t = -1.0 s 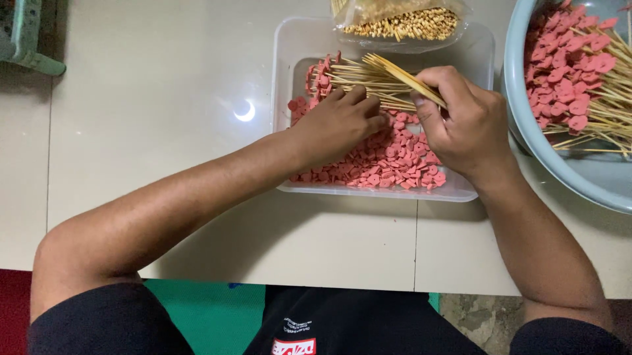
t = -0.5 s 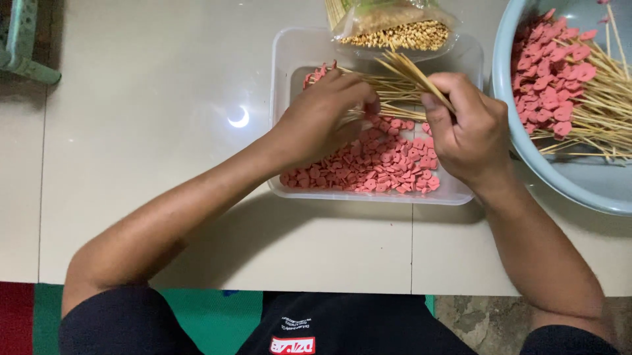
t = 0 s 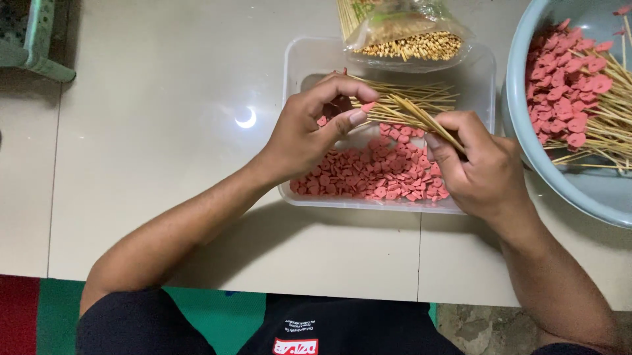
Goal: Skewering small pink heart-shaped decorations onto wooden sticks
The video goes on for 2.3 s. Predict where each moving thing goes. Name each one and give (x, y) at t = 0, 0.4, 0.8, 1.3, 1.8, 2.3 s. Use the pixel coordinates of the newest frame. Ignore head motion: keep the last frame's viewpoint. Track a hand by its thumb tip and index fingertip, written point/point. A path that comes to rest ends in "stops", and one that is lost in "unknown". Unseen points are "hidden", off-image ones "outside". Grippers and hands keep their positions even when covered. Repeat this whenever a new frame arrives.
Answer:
bundle of wooden sticks: (433, 123) (425, 121) (423, 121) (421, 123) (427, 119) (491, 112)
left hand: (364, 113)/(373, 99) (356, 104)/(370, 89) (360, 105)/(372, 90) (363, 112)/(374, 96) (381, 121)/(377, 105) (363, 108)/(349, 116)
right hand: (433, 137)/(435, 123) (428, 134)/(428, 118) (427, 134)/(426, 119) (425, 134)/(422, 121) (437, 136)/(429, 121) (494, 124)/(503, 120)

